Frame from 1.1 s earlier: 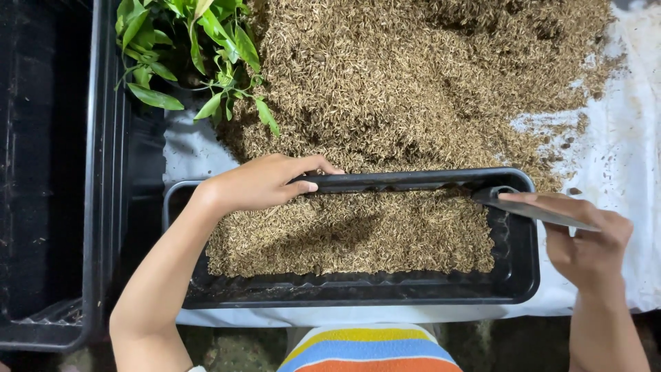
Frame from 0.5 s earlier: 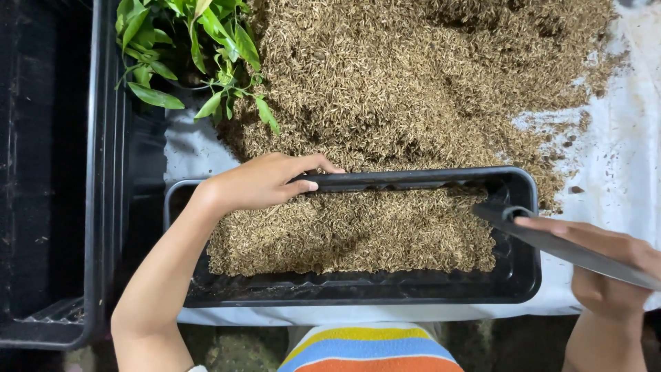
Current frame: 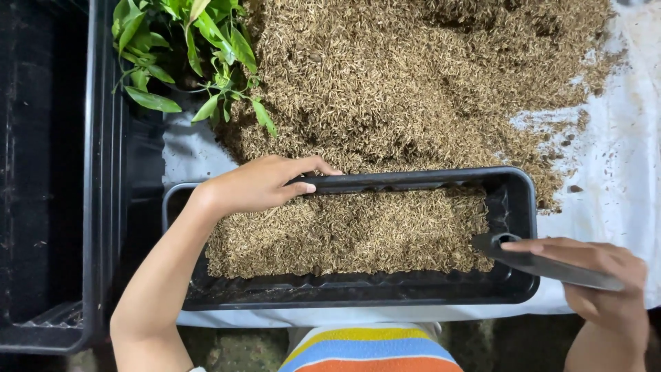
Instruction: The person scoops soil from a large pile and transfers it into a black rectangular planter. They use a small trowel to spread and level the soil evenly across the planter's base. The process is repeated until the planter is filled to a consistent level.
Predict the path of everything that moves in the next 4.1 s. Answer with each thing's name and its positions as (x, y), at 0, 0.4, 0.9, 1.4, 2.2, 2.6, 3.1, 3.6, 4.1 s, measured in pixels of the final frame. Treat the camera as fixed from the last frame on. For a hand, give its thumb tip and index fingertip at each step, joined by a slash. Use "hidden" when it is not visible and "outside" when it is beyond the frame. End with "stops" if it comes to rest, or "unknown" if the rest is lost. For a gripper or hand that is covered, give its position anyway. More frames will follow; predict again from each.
small black trowel: (532, 258) (525, 276) (535, 264) (490, 214) (449, 252) (414, 248) (382, 242) (395, 258) (482, 261)
right hand: (563, 260)/(539, 247) (551, 274)/(523, 265) (573, 269)/(540, 249) (537, 236)/(507, 213) (474, 257)/(441, 241) (441, 240)/(401, 236) (408, 237)/(370, 231) (423, 252)/(384, 247) (502, 260)/(466, 245)

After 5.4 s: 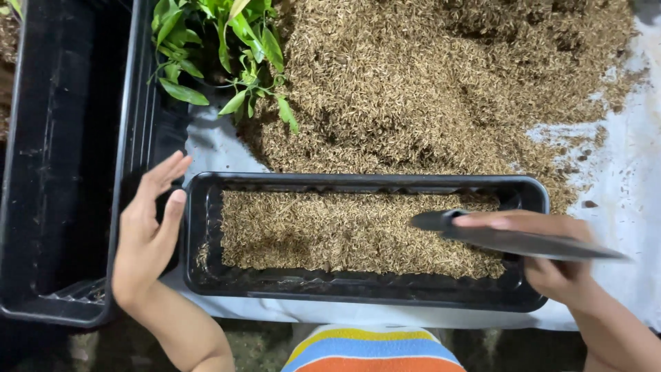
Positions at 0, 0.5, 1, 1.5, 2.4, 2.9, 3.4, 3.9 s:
small black trowel: (496, 236) (440, 252) (604, 123) (506, 133) (512, 126) (658, 110) (600, 110) (539, 107)
black rectangular planter with soil: (366, 241) (371, 241) (447, 248) (453, 248) stops
left hand: (182, 191)/(181, 155) (200, 193)/(211, 173) (278, 210)/(274, 182) (287, 210)/(282, 182) (290, 208)/(283, 180) (290, 207)/(282, 179) (290, 206)/(283, 178) (294, 205)/(289, 180)
right hand: (505, 236)/(481, 219) (469, 262)/(428, 242) (606, 93)/(623, 63) (497, 133)/(494, 117) (521, 151)/(525, 104) (654, 134)/outside (609, 130)/(613, 116) (532, 114)/(542, 114)

